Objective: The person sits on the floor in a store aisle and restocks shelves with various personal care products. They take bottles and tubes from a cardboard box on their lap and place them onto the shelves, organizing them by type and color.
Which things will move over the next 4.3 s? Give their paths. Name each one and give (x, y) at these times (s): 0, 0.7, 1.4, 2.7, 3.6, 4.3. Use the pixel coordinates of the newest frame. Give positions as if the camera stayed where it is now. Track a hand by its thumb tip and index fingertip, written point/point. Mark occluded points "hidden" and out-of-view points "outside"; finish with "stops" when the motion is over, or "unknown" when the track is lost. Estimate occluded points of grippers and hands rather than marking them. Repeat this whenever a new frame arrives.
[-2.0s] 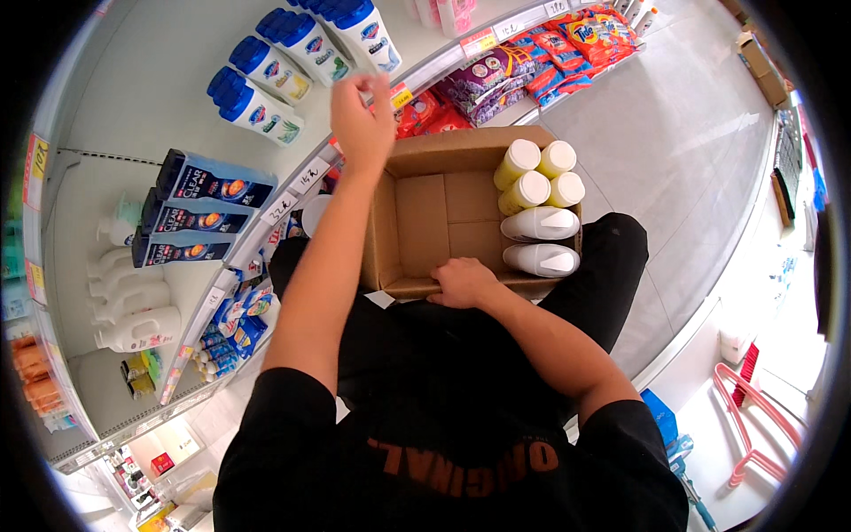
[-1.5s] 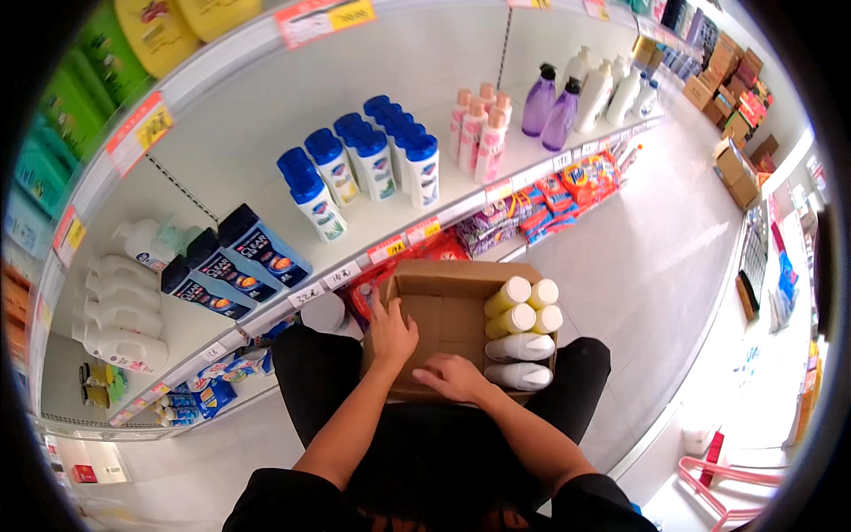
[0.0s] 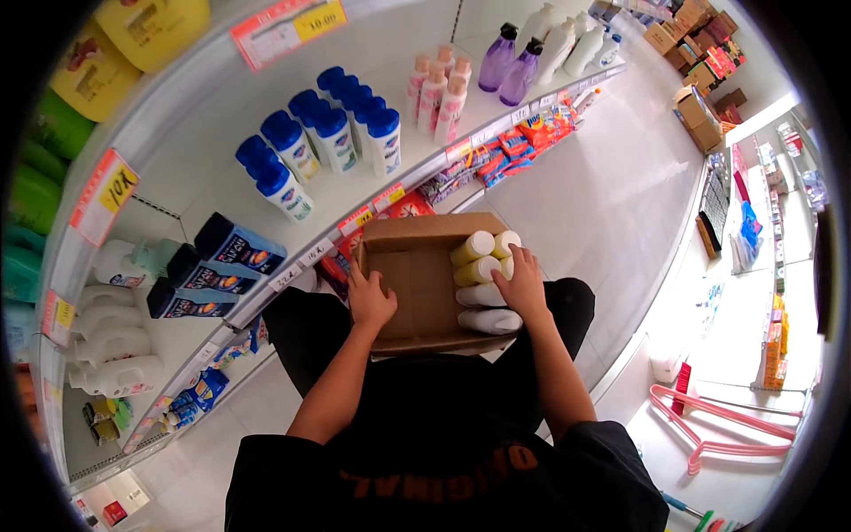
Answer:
yellow bottle with white cap: (472, 247) (471, 240) hidden outside stops
right hand: (494, 274)/(510, 247) (477, 239)/(493, 211) unknown

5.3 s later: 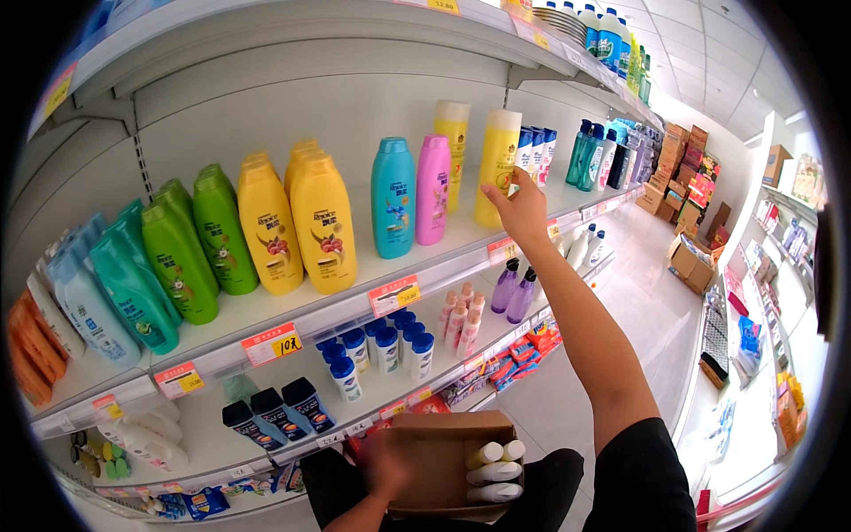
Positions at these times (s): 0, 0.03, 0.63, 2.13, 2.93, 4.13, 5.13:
yellow bottle with white cap: (497, 168) (496, 167) (488, 162) (477, 170) hidden hidden hidden
yellow bottle with white cap: (484, 455) (484, 455) (484, 455) (497, 428) (478, 165) (468, 189) (468, 189)
yellow bottle with white cap: (512, 451) (512, 451) (512, 451) (512, 451) (512, 451) (512, 451) (511, 425)
right hand: (484, 186)/(509, 169) (483, 187)/(506, 171) (490, 188)/(503, 176) (507, 427)/(520, 407) (488, 117)/(484, 102) (494, 226)/(508, 213) (521, 417)/(537, 412)

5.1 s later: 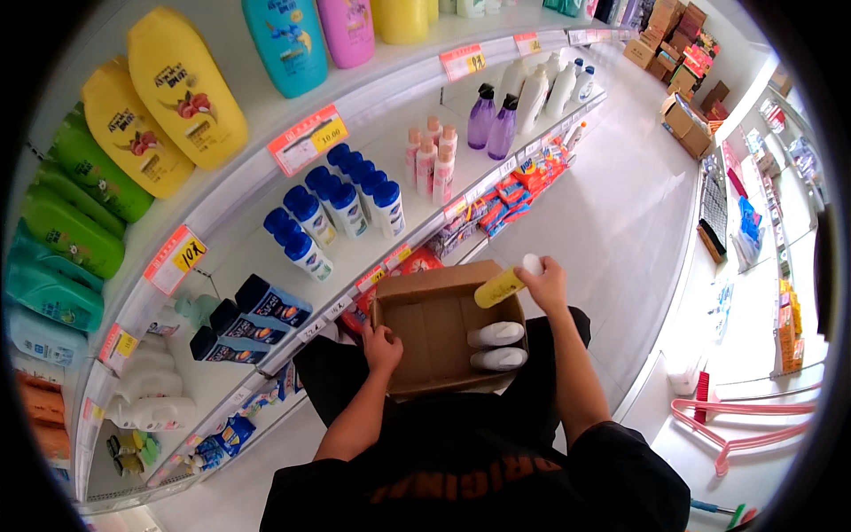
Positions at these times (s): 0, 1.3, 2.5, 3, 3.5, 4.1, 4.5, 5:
yellow bottle with white cap: (507, 282) outside hidden hidden hidden outside stops
white pump bottle: (496, 334) (496, 334) (492, 333) (460, 337) (448, 340) (372, 349) (251, 412) (189, 380)
white pump bottle: (499, 359) (499, 359) (499, 359) (499, 359) (499, 359) (490, 359) (488, 358) (477, 361)
left hand: (394, 338)/(387, 334) (396, 337)/(390, 332) (393, 343)/(389, 335) (421, 361)/(410, 337) (447, 361)/(420, 323) (382, 369)/(336, 334) (290, 407)/(229, 417) (210, 367)/(178, 392)
right hand: (518, 271)/(535, 264) outside (501, 338)/(508, 325) (475, 323)/(485, 324) (477, 317)/(477, 332) (498, 365)/(511, 347) (501, 358)/(512, 344) (489, 361)/(501, 347)

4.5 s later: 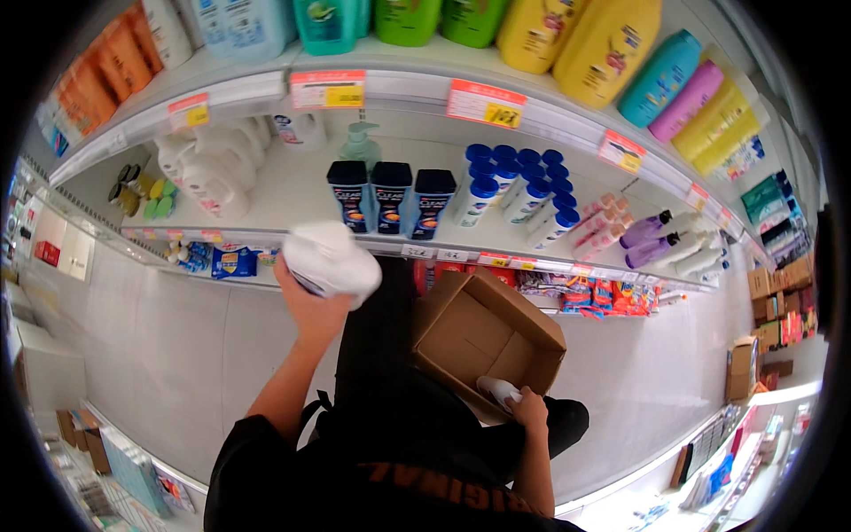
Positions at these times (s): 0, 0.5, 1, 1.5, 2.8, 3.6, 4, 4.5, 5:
white pump bottle: (330, 263) (276, 187) (288, 145) (292, 135) (310, 130) stops
white pump bottle: (500, 391) (491, 386) (488, 383) (487, 387) (507, 357) (345, 272) (265, 167) (294, 146) (286, 149)
left hand: (351, 289)/(289, 248) (300, 197)/(248, 188) (309, 156)/(268, 151) (308, 145)/(264, 143) (450, 368)/(461, 333) (360, 297)/(311, 261) (287, 175)/(238, 167) (310, 164)/(269, 153) (339, 272)/(333, 259)
right hand: (505, 400)/(520, 397) (496, 394)/(512, 392) (496, 391)/(511, 392) (493, 400)/(505, 395) (525, 369)/(529, 386) (508, 377)/(511, 386) (450, 405)/(465, 401) (445, 412)/(448, 405) (439, 412)/(443, 401)

